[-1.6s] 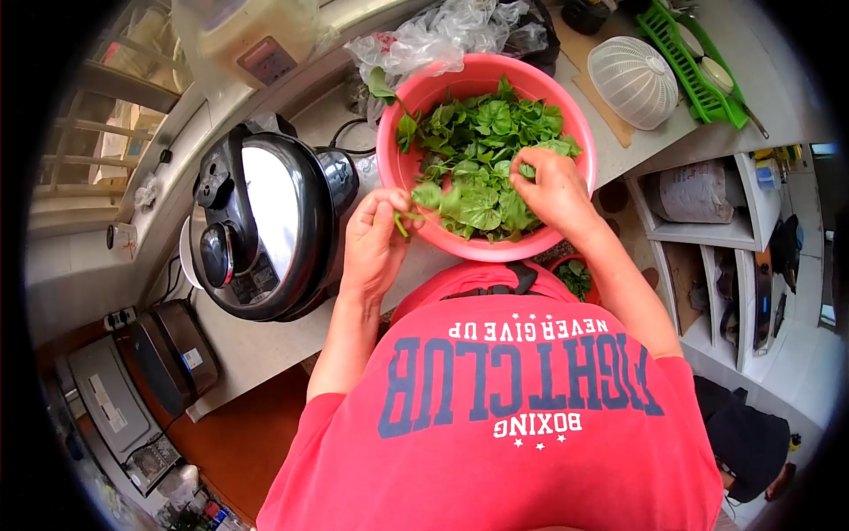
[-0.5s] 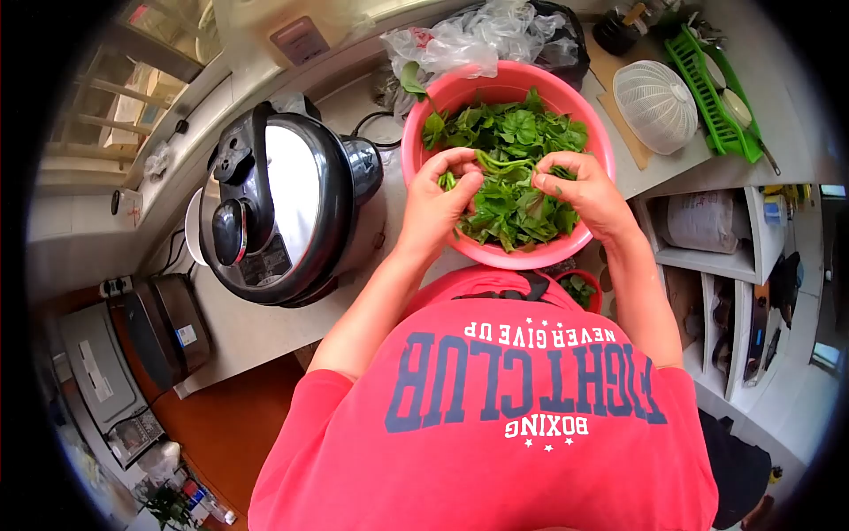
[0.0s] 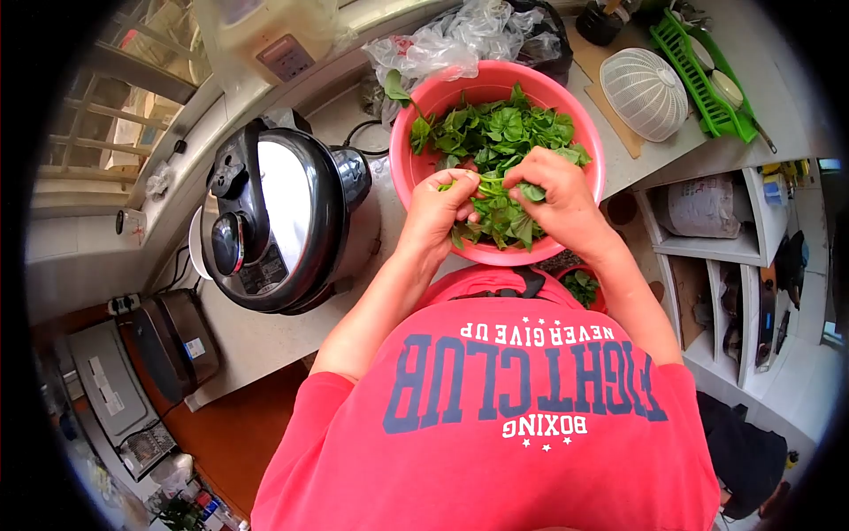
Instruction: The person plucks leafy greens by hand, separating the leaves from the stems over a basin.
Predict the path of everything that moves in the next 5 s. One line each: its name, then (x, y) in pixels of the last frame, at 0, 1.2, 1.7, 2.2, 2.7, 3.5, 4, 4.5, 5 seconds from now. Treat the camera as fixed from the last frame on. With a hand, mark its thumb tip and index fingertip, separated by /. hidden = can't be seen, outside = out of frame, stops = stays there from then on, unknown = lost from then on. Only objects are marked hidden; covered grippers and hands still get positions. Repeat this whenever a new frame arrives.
bunch of green stems and scraps: (446, 187) (462, 184) (455, 182) (474, 188) (435, 179) (469, 196) (454, 218) (525, 197) (639, 310)
leafy green sprig: (494, 186) (500, 199) (492, 188) (506, 188) (482, 161) hidden hidden hidden hidden
left hand: (474, 174)/(476, 179) (489, 178)/(490, 180) (480, 173)/(478, 175) (499, 181)/(494, 180) (460, 167)/(459, 165) (464, 159)/(467, 157) (447, 164)/(451, 169) (497, 174)/(533, 164) (612, 265)/(618, 261)
right hand: (517, 193)/(517, 182) (515, 200)/(513, 198) (545, 169)/(545, 165) (505, 198)/(508, 188) (539, 168)/(541, 165) (477, 218)/(480, 194) (512, 195)/(510, 210) (518, 212)/(517, 186) (633, 308)/(633, 307)

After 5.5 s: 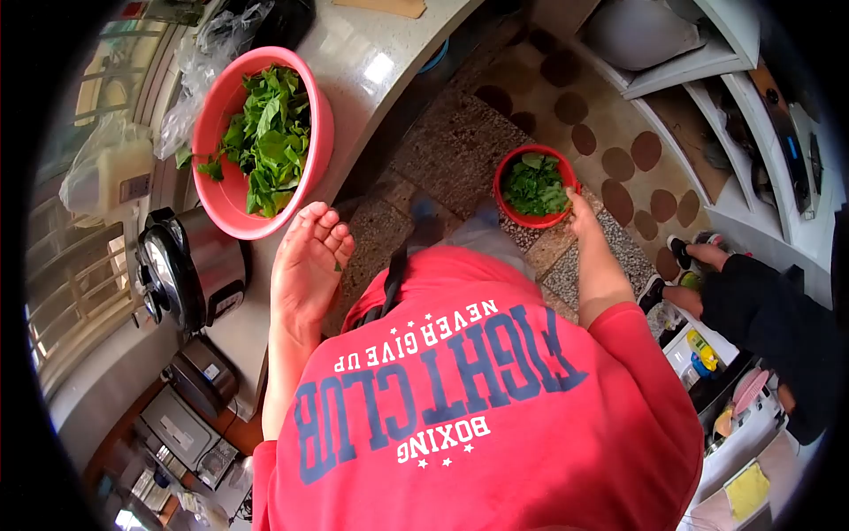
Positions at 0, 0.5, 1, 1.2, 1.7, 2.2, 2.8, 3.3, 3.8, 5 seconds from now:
broad green leaf: hidden hidden hidden hidden (228, 115) (209, 198) (312, 170) hidden hidden hidden
leafy green sprig: hidden hidden hidden hidden hidden hidden hidden hidden (246, 188) (229, 218)
left hand: (304, 218)/(321, 209) (324, 232)/(329, 225) (282, 396)/(273, 405) (239, 416)/(232, 428) (214, 287)/(210, 278) (216, 226)/(214, 206) (237, 201)/(240, 192) (234, 241)/(235, 234) (246, 189)/(237, 179) (215, 201)/(220, 189)
right hand: (567, 186)/(567, 195) (532, 164)/(528, 163) (294, 120)/(291, 115) (258, 141)/(241, 136) (223, 104)/(221, 104) (208, 190)/(201, 185) (322, 166)/(319, 159) (547, 189)/(540, 179) (403, 135)/(399, 131) (215, 209)/(221, 211)

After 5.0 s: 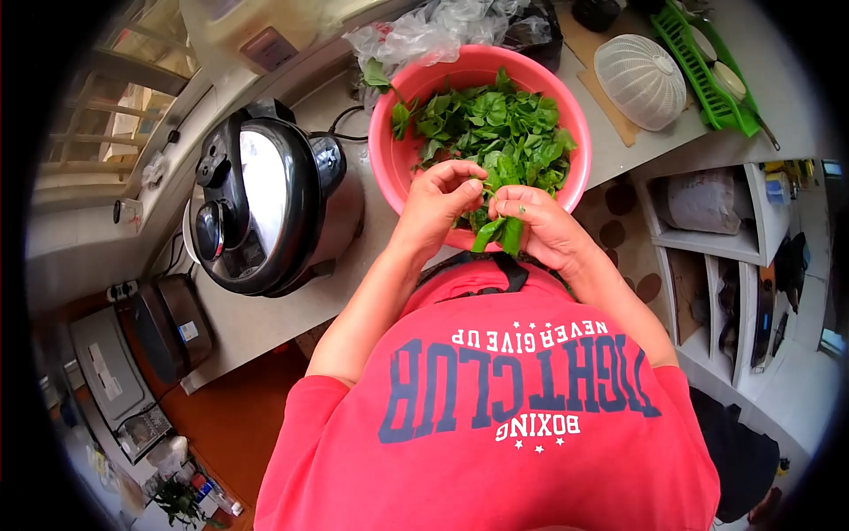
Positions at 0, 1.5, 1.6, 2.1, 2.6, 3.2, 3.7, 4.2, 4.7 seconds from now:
left hand: (478, 184)/(481, 173) (456, 204)/(453, 175) (484, 189)/(485, 154) (482, 223)/(474, 205) (498, 177)/(470, 142) (468, 134)/(455, 102) (520, 225)/(527, 172) (465, 201)/(457, 165) (444, 180)/(434, 161)
right hand: (500, 201)/(495, 206) (547, 181)/(541, 176) (554, 180)/(551, 179) (557, 168)/(558, 165) (556, 167)/(552, 165) (558, 167)/(555, 164) (544, 169)/(529, 148) (554, 172)/(544, 156) (544, 163)/(541, 156)

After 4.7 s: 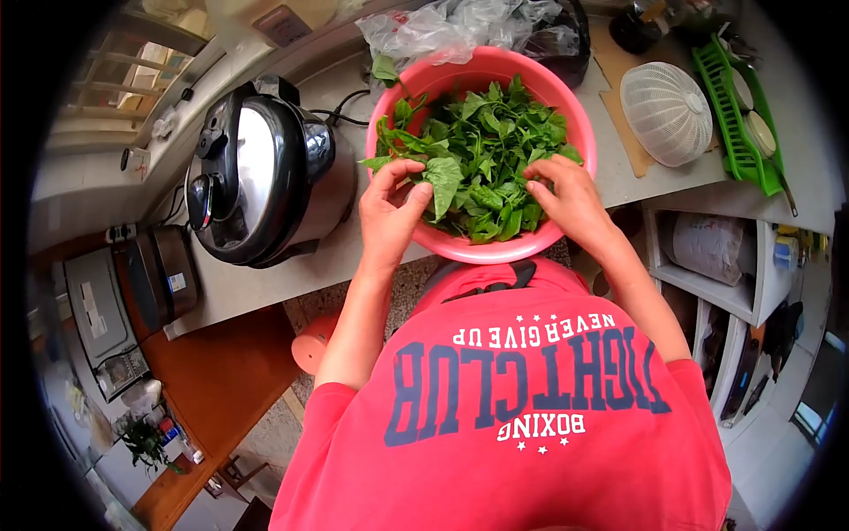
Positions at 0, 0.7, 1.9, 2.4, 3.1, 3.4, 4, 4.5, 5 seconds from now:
leafy green sprig: hidden (512, 170) (515, 198) (503, 197) (479, 200) (478, 200) (480, 208) (486, 220) (380, 205)
left hand: (426, 187)/(419, 166) (468, 202)/(463, 173) (481, 196)/(479, 189) (462, 184)/(462, 179) (455, 190)/(457, 186) (457, 190)/(457, 186) (468, 197)/(472, 194) (468, 219)/(477, 220) (370, 194)/(367, 179)
right hand: (536, 185)/(534, 177) (525, 163)/(527, 149) (535, 199)/(553, 193) (535, 203)/(540, 196) (511, 204)/(506, 194) (507, 204)/(501, 200) (491, 214)/(494, 205) (501, 197)/(501, 198) (532, 124)/(529, 119)

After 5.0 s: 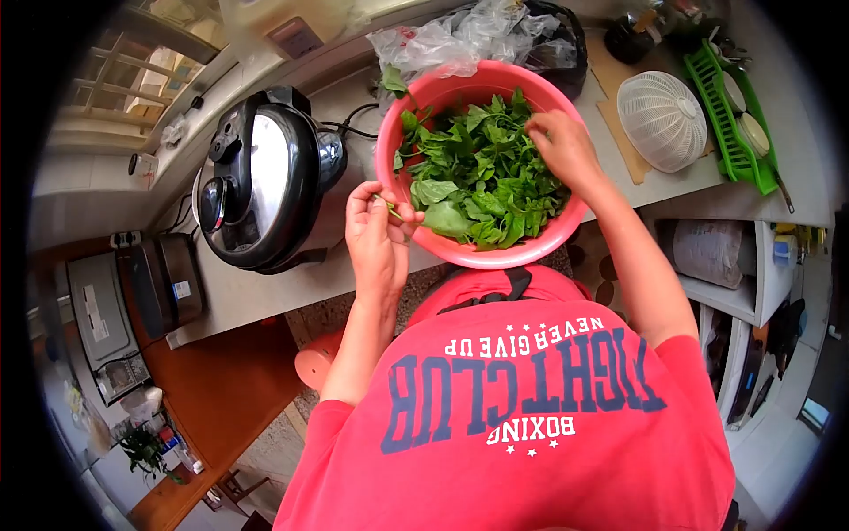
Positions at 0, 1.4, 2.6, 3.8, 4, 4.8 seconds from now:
leafy green sprig: hidden (496, 213) (512, 218) (519, 216) (491, 246) (528, 240)
left hand: (382, 199)/(379, 184) (480, 207)/(481, 199) (507, 219)/(504, 208) (504, 211)/(502, 211) (477, 196)/(476, 195) (483, 195)/(479, 204)
right hand: (534, 133)/(531, 129) (520, 197)/(512, 193) (525, 210)/(523, 202) (537, 215)/(536, 206) (550, 188)/(552, 177) (521, 221)/(518, 228)

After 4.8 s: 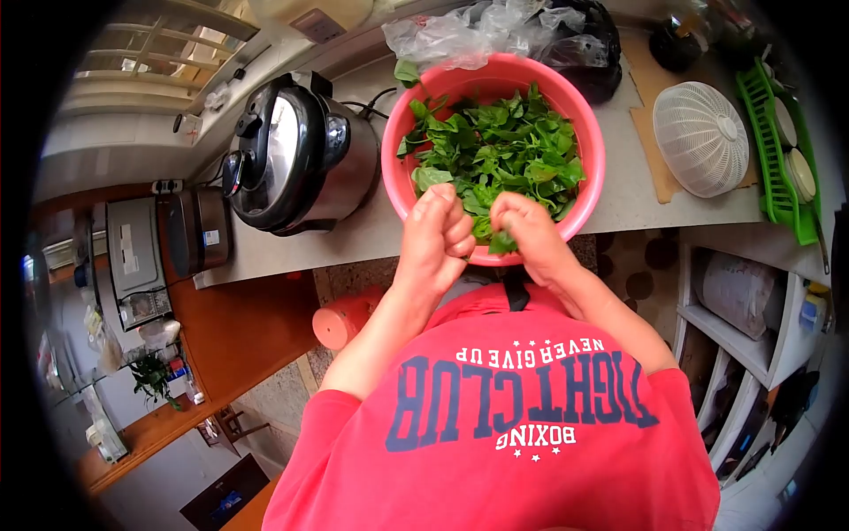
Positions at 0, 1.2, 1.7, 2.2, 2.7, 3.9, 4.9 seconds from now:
leafy green sprig: (501, 242) (593, 356) hidden hidden hidden hidden hidden
small green leaf: hidden hidden hidden hidden hidden (434, 159) (438, 185)
left hand: (452, 191)/(447, 199) (561, 360)/(580, 362) (564, 380)/(578, 382) (543, 374)/(556, 377) (444, 275)/(453, 271) (437, 161)/(439, 152) (443, 199)/(454, 175)
right hand: (497, 222)/(493, 228) (609, 347)/(609, 345) (613, 351)/(606, 351) (618, 350)/(619, 347) (536, 152)/(530, 138) (514, 110)/(511, 108) (515, 117)/(518, 112)

